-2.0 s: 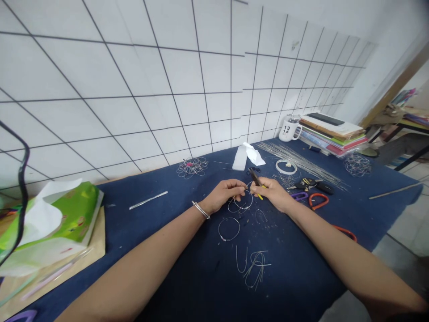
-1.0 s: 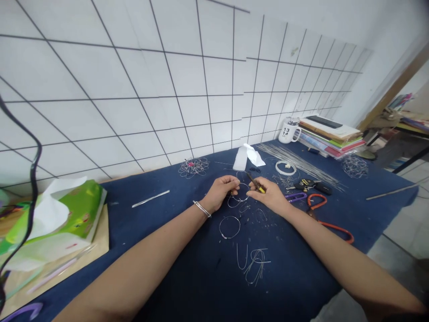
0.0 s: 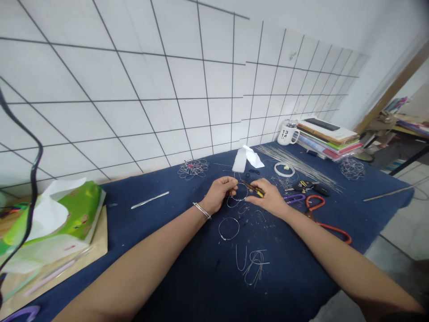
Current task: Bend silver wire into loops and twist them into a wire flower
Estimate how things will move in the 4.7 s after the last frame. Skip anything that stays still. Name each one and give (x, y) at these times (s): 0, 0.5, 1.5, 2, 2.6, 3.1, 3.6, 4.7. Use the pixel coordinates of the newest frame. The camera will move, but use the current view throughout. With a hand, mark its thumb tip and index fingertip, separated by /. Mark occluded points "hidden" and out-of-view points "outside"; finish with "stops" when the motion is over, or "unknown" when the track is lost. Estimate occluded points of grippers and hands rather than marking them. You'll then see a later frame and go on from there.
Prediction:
looped silver wire flower piece: (238, 193) (239, 195) (245, 205) (245, 205) (246, 206) (245, 207) (244, 208) (238, 198)
left hand: (238, 181)/(237, 186) (239, 183)/(238, 187) (249, 195)/(248, 196) (248, 193)/(247, 195) (248, 193)/(248, 196) (249, 196)/(249, 196) (249, 195)/(247, 196) (241, 186)/(239, 187)
right hand: (248, 199)/(250, 189) (250, 196)/(252, 186) (254, 191)/(252, 192) (254, 191)/(252, 193) (254, 190)/(253, 191) (254, 193)/(252, 194) (252, 195)/(253, 197) (259, 194)/(259, 191)

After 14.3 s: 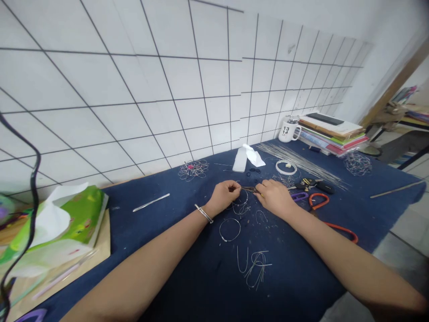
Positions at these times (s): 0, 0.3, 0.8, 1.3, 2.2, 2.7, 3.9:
yellow and black pliers: (254, 190) (254, 190) (254, 190) (254, 190) (258, 189) (260, 205) (262, 191)
looped silver wire flower piece: (240, 200) (240, 200) (240, 201) (241, 201) (240, 199) (236, 191) (245, 200)
left hand: (240, 190)/(241, 191) (239, 190)/(241, 191) (238, 190)/(240, 191) (240, 190)/(241, 191) (240, 187)/(240, 191) (232, 180)/(233, 182) (243, 188)/(243, 192)
right hand: (257, 194)/(261, 193) (258, 194)/(260, 193) (257, 194)/(260, 193) (257, 195)/(260, 194) (258, 193)/(262, 192) (263, 214)/(261, 211) (264, 198)/(262, 199)

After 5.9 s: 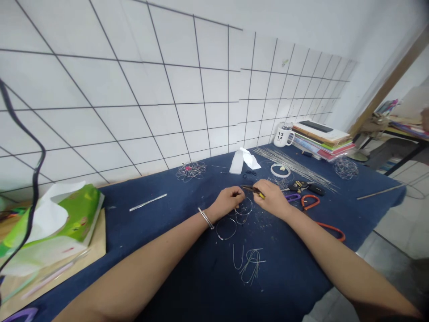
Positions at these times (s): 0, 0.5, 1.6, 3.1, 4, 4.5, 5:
left hand: (244, 196)/(244, 199) (246, 196)/(246, 198) (242, 192)/(243, 195) (241, 190)/(241, 195) stops

